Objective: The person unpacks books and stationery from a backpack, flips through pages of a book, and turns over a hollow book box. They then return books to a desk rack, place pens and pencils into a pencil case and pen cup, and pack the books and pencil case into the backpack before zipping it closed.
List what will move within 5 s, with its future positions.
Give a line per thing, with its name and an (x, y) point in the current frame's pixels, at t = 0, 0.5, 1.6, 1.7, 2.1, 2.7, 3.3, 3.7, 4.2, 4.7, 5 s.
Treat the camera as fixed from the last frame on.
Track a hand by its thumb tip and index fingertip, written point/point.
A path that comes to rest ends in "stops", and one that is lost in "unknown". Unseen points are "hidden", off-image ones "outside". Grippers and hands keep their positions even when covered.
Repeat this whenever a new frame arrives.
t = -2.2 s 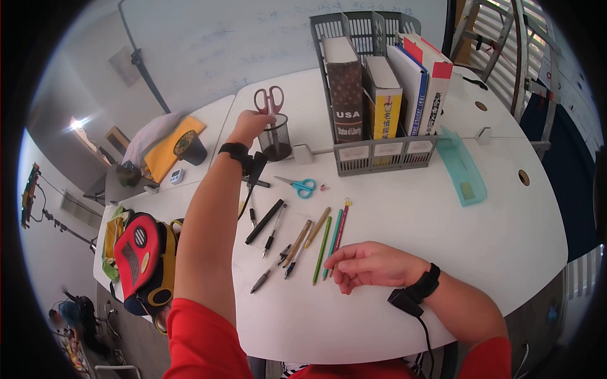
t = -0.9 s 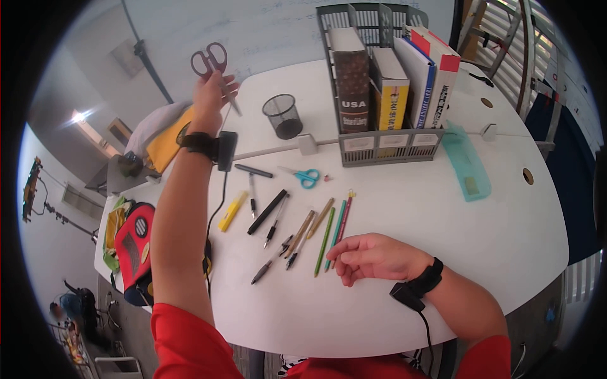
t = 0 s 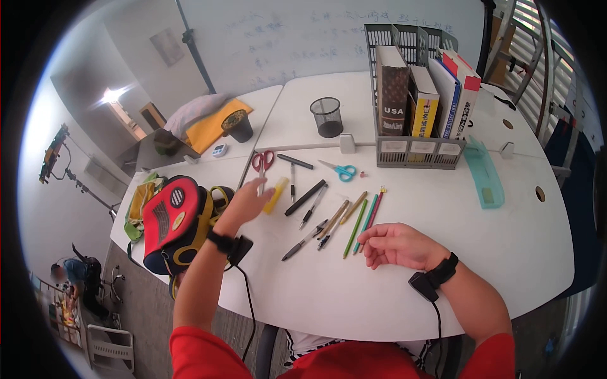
red car-shaped backpack: (177, 225) (177, 225) (172, 225) (172, 223) (155, 228) (168, 229) stops
left hand: (272, 193)/(265, 180) (302, 249)/(291, 246) (168, 213)/(164, 209) (148, 209)/(147, 210) (125, 226)/(133, 222) (142, 243)/(148, 238) (143, 249)/(149, 243) (144, 251)/(149, 244) stops
right hand: (372, 241)/(362, 243) (379, 225)/(363, 227) (310, 272)/(302, 271) (270, 275)/(268, 274) (159, 205)/(160, 209) (169, 225)/(173, 224) (170, 228)/(179, 224) (169, 232)/(176, 223) (167, 227)/(179, 219) (157, 223)/(165, 223) (159, 231)/(171, 225)

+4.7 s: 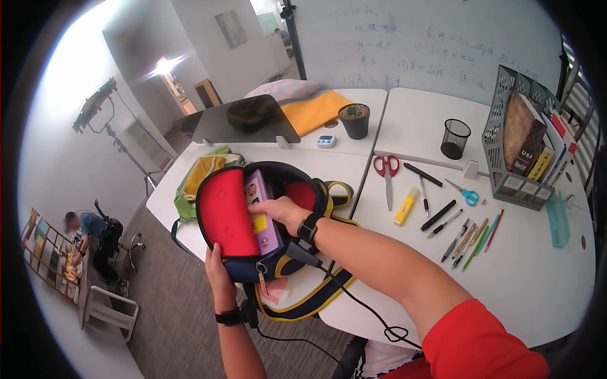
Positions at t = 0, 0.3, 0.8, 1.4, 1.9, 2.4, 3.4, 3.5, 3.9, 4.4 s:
red car-shaped backpack: (260, 221) (259, 220) (262, 219) (260, 219) (259, 220) (256, 215) (272, 205) (255, 211) (258, 210) (270, 214)
purple children's book: (262, 213) (252, 206) (259, 212) (258, 212) (257, 211) (262, 203) (364, 210) (376, 200) (506, 221) (545, 271)
blue children's book: hidden hidden (269, 254) (271, 253) (270, 253) (275, 244) (375, 264) (407, 264) (510, 303) (535, 330)
left hand: (215, 244)/(219, 236) (215, 244)/(221, 238) (217, 243)/(222, 236) (217, 244)/(223, 238) (217, 245)/(223, 239) (211, 241)/(225, 234) (229, 221)/(228, 223) (221, 221)/(221, 223) (197, 220)/(195, 221) (304, 230)/(299, 196)
right hand: (252, 210)/(256, 211) (249, 221)/(262, 215) (251, 218)/(257, 223) (251, 221)/(258, 223) (253, 219)/(262, 219) (256, 211)/(263, 211) (359, 190)/(353, 180) (396, 177)/(378, 175) (545, 208)/(520, 190) (566, 277)/(557, 259)

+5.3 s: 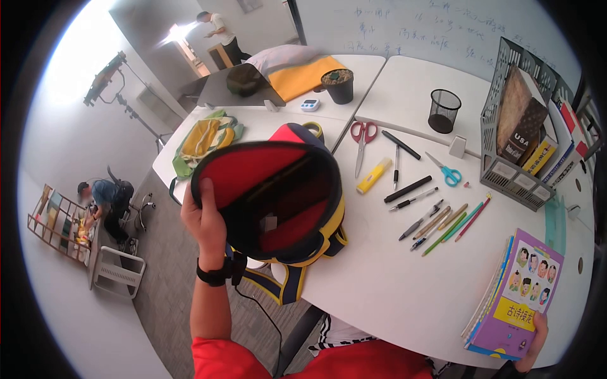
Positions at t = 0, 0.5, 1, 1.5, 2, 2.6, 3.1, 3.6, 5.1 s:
red car-shaped backpack: (274, 197) (303, 198) (263, 169) stops
purple children's book: (521, 296) (525, 296) (557, 302) (519, 281) (520, 265) (520, 265) (520, 265) (527, 266) (526, 270)
blue children's book: (492, 352) (494, 349) (542, 295) (494, 329) (504, 311) (504, 311) (504, 311) (504, 272) (502, 317)
lavender spiral notebook: (485, 300) (492, 293) (540, 289) hidden hidden hidden (495, 270) (498, 267) (498, 257)
translucent teal pencil case: (555, 223) (555, 223) (555, 223) (555, 223) (555, 223) (574, 221) (563, 212) stops
left hand: (200, 182)/(203, 174) (307, 246)/(310, 211) (245, 182)/(251, 167) (348, 245)/(372, 218) (469, 310)/(491, 278) (500, 292)/(496, 257) (495, 277)/(494, 259) (500, 276)/(491, 257) (498, 368)/(509, 364)
right hand: (539, 308)/(530, 299) (539, 314)/(532, 299) (557, 325)/(553, 307) (541, 293)/(531, 281) (555, 267)/(558, 250) (571, 242)/(571, 236) (564, 245)/(578, 237) (542, 288)/(538, 280) (500, 324)/(503, 323)

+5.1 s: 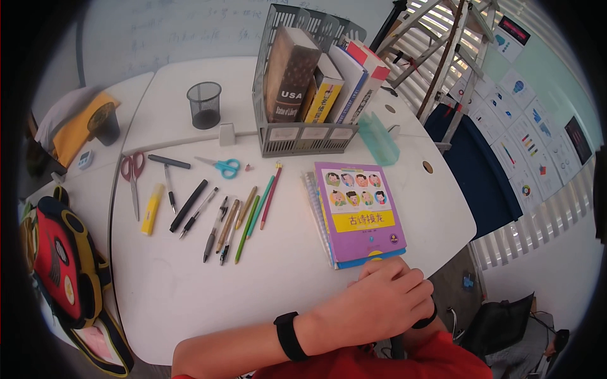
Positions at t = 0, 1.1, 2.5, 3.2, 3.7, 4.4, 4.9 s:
bunch of assorted pens: (208, 220) (212, 209) (199, 157) stops
bunch of colored pencils: (256, 210) (256, 210) (256, 210) (256, 210) (260, 204) (234, 196) (181, 143)
yellow highlighter: (152, 209) (152, 209) (152, 209) (168, 186) (169, 180) stops
left hand: (404, 309)/(413, 298) (228, 245)/(211, 200) (187, 161)/(188, 142) (165, 205)/(157, 183) (269, 227)/(245, 194) (217, 211)/(212, 197) (163, 152)/(166, 146)
right hand: (367, 273)/(370, 270) (335, 320)/(328, 319) (328, 298)/(325, 302) stops

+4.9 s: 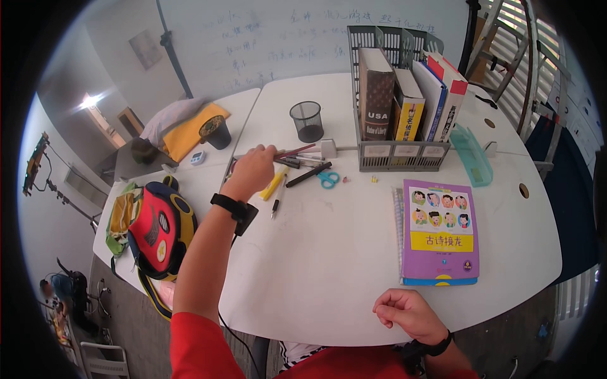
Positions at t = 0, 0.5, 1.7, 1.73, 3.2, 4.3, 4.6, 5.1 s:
purple children's book: (440, 229) (440, 229) (440, 229) (440, 229) (358, 254) (298, 297) (287, 296) (248, 282)
blue children's book: (440, 282) (440, 282) (440, 282) (440, 282) (440, 282) (453, 210) (368, 249) (329, 281)
bunch of colored pencils: (285, 153) (266, 165) (265, 172) stops
left hand: (267, 161)/(271, 156) (258, 161)/(261, 150) (361, 242)/(355, 229) (370, 247)/(363, 235) (325, 267)/(340, 251) (290, 351)/(295, 305) (282, 345)/(278, 304) (239, 304)/(212, 270)

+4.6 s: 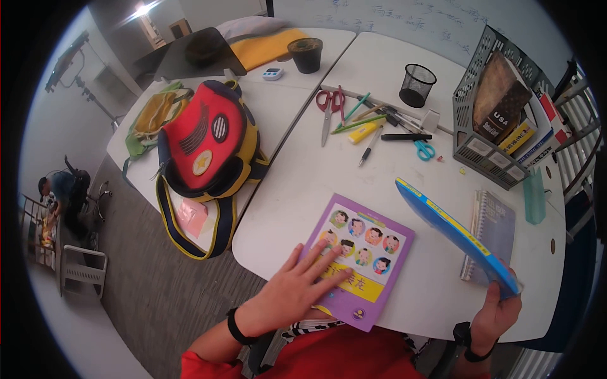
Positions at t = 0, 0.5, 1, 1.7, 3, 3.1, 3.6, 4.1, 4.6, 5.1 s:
red car-shaped backpack: (209, 140) (209, 140) (209, 140) (209, 140) (196, 131) (173, 130) (169, 143) (189, 132) (189, 143) (189, 143)
purple children's book: (355, 262) (312, 232) stops
blue children's book: (460, 239) (406, 258) (404, 250) (401, 246) stops
lavender spiral notebook: (492, 235) (492, 235) (492, 235) (492, 235) (492, 235) (492, 235) (492, 235) (497, 242) (552, 233) (458, 258)
left hand: (331, 317)/(350, 269) (295, 257)/(271, 204) (292, 248)/(271, 197) (299, 267)/(278, 213) (166, 164)/(160, 148) (132, 151)/(126, 138) (140, 156)/(132, 141) (198, 136)/(196, 121) (296, 173)/(293, 139) (304, 138)/(289, 112)
right hand: (496, 285)/(505, 265) (432, 306)/(422, 291) (416, 305)/(412, 288) (453, 300)/(458, 282) (501, 294)/(506, 268) (502, 293)/(506, 267) (501, 293)/(505, 267) (501, 295)/(505, 273) (540, 290)/(540, 278) (492, 289)/(495, 270)

